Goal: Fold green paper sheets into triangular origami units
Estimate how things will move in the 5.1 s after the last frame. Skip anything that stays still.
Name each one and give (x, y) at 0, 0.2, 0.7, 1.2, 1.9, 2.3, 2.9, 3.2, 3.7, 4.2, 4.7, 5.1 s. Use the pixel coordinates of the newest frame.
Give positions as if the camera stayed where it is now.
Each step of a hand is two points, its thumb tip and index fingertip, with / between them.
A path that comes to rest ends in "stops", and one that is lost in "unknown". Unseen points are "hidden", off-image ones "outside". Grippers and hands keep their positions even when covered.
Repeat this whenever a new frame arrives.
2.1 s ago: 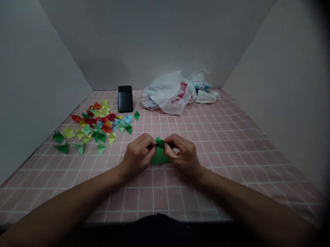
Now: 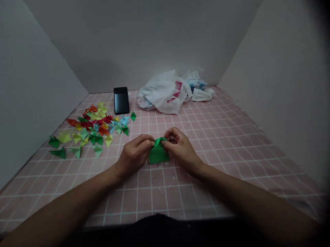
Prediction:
folded green origami paper: (159, 142) (158, 142) (154, 141) (155, 144) (155, 151) stops
left hand: (153, 145)/(156, 148) (151, 143)/(154, 146) (152, 140)/(146, 135) (154, 142)/(151, 141) (155, 143)/(152, 144) (156, 143)/(154, 147) (157, 142)/(154, 147) (158, 144)/(154, 146) (158, 144)/(154, 147) (158, 144)/(154, 147) (158, 145)/(156, 144) (157, 145)/(154, 146)
right hand: (160, 141)/(166, 138) (164, 144)/(166, 139) (159, 136)/(162, 142) (156, 142)/(160, 147) (153, 147)/(159, 147) (155, 149)/(160, 149) (155, 144)/(160, 147) stops

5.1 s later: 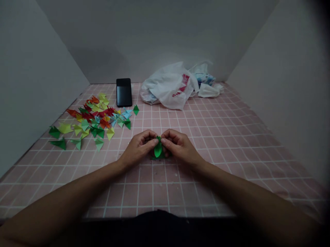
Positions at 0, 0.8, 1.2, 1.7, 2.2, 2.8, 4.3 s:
folded green origami paper: (158, 148) (157, 148) (157, 149) (156, 151) (158, 147) (158, 149) (155, 136)
left hand: (160, 140)/(158, 141) (160, 141)/(158, 142) (160, 141)/(159, 143) (161, 144)/(160, 145) (161, 143)/(159, 145) (162, 144)/(159, 147) (157, 138)/(155, 134)

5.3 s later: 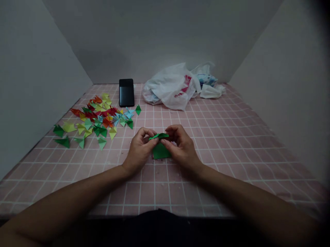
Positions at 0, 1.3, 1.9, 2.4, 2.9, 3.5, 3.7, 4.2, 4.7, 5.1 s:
folded green origami paper: (160, 137) (161, 143) (162, 143) (163, 148) (163, 148) (161, 149) (162, 149) (165, 146) (162, 143) (162, 143)
left hand: (160, 138)/(152, 138) (162, 139)/(161, 139) (167, 146)/(163, 141) (165, 150)/(163, 142) (166, 147)/(162, 142) (163, 147)/(160, 142) (163, 147)/(161, 142) (163, 147)/(160, 142) (164, 140)/(159, 140) (164, 141)/(160, 140)
right hand: (162, 141)/(166, 133) (166, 141)/(167, 141) (167, 143)/(166, 140) (168, 143)/(165, 140) (167, 141)/(166, 141) (162, 142)/(163, 141) (163, 141)/(163, 142) (171, 133)/(169, 137) (164, 136)/(163, 135) (163, 137)/(164, 137)

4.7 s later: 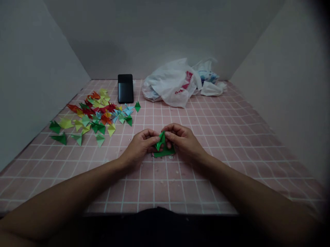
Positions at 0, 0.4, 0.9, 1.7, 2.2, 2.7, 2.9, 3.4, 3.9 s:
left hand: (163, 137)/(159, 137) (164, 139)/(159, 138) (163, 140)/(163, 136) (164, 139)/(165, 138) (165, 142)/(165, 142) (162, 140)/(161, 139) (159, 139)/(157, 142) (157, 137)/(155, 137) (162, 140)/(160, 138)
right hand: (164, 133)/(163, 133) (163, 134)/(164, 134) (164, 138)/(168, 140) (161, 135)/(163, 131) (163, 134)/(164, 134) (164, 139)/(166, 143) (164, 139)/(167, 143) (160, 143)/(161, 140) (166, 139)/(164, 140)

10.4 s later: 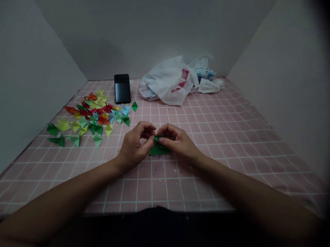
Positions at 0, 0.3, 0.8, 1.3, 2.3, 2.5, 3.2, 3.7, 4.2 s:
left hand: (153, 137)/(155, 131) (157, 139)/(155, 137) (157, 137)/(153, 137) (157, 136)/(154, 137) (159, 137)/(157, 137) (159, 137)/(157, 139) (156, 136)/(154, 138) stops
right hand: (158, 140)/(159, 137) (161, 139)/(161, 139) (160, 140)/(157, 144) (159, 140)/(157, 142) (162, 138)/(162, 141) stops

